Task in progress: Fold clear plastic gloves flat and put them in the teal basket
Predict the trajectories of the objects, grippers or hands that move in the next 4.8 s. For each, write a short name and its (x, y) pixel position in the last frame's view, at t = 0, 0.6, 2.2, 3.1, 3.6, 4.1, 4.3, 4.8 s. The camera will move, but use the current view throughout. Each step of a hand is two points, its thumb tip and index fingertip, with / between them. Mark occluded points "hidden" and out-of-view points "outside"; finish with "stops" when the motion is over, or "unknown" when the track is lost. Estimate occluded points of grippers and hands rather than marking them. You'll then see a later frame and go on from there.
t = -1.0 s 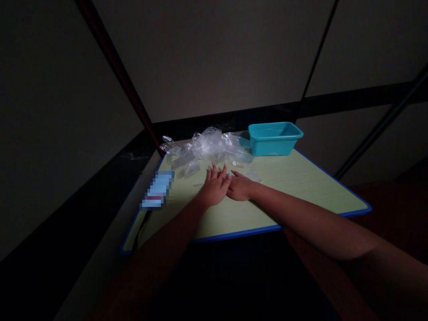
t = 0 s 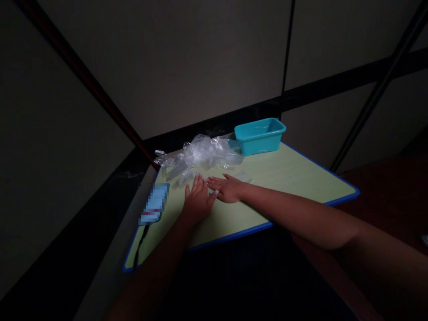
left hand: (213, 191)/(206, 180) (213, 193)/(201, 185) (208, 195)/(197, 188) unknown

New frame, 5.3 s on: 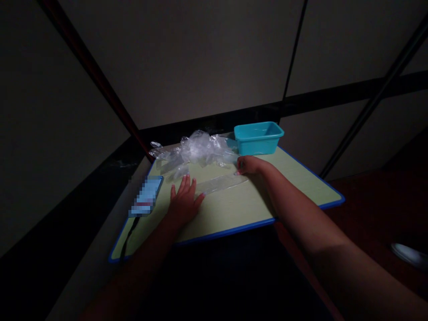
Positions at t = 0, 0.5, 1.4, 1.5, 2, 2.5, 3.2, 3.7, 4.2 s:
left hand: (201, 193)/(194, 180) (219, 189)/(209, 173) (223, 191)/(209, 176) (223, 191)/(209, 176) unknown
right hand: (237, 175)/(239, 169) (238, 175)/(238, 172) (236, 172)/(236, 170) (237, 171)/(235, 167) (231, 164)/(234, 158) (230, 160)/(232, 157) (226, 161)/(229, 156) (218, 157)/(222, 153) (204, 156)/(209, 151)

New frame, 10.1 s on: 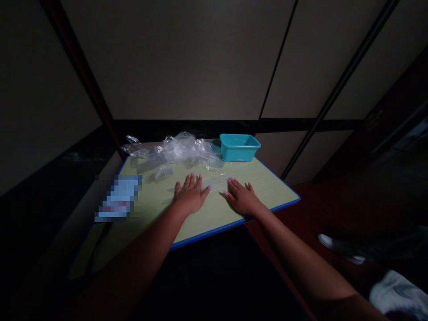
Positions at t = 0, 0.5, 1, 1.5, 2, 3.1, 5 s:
left hand: (208, 187)/(200, 176) (194, 191)/(198, 179) stops
right hand: (225, 193)/(226, 181) (228, 177)/(227, 174) (223, 177)/(225, 175) (221, 169)/(223, 170) (230, 174)/(230, 178) (225, 171)/(223, 172) (232, 178)/(228, 177)

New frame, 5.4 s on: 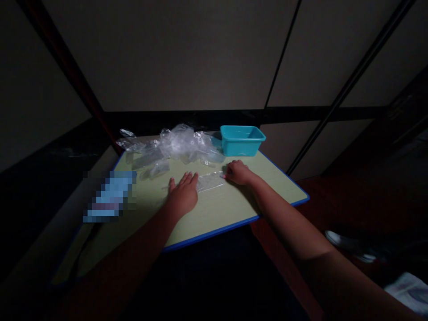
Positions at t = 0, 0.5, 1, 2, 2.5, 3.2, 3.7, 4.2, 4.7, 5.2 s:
clear plastic glove folded into a strip: (203, 183) (203, 183) (203, 183) (203, 183) (203, 183) (202, 181) (198, 179) (193, 179) (195, 179) (195, 183)
left hand: (191, 189)/(197, 175) (192, 188)/(196, 174) (192, 188)/(195, 174) (193, 187)/(196, 175) (193, 187)/(197, 176) (195, 187)/(198, 174) (195, 188)/(199, 175) (194, 190)/(198, 175) (197, 186)/(197, 177) (178, 167)/(186, 167)
right hand: (223, 177)/(228, 174) (223, 167)/(227, 168) (222, 170)/(222, 165) (225, 169)/(227, 163) (226, 170)/(227, 163) (219, 158)/(220, 151) (201, 150)/(202, 141) (177, 155)/(176, 144) (182, 155)/(184, 146) (184, 156)/(185, 146)

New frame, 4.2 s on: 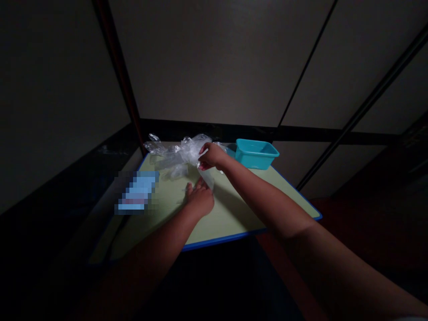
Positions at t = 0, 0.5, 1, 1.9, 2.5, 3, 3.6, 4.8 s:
left hand: (209, 196)/(213, 182) (213, 192)/(212, 183) (199, 172)/(205, 173) (189, 165)/(203, 175) (196, 167)/(203, 173) (198, 166)/(206, 172) (192, 163)/(212, 168) (208, 170)/(210, 171)
right hand: (199, 161)/(200, 152) (203, 162)/(206, 154) (205, 163)/(207, 155) (210, 167)/(207, 168) (218, 174)/(218, 168) (207, 173)/(210, 177) (216, 168)/(216, 170) (211, 168)/(211, 169)

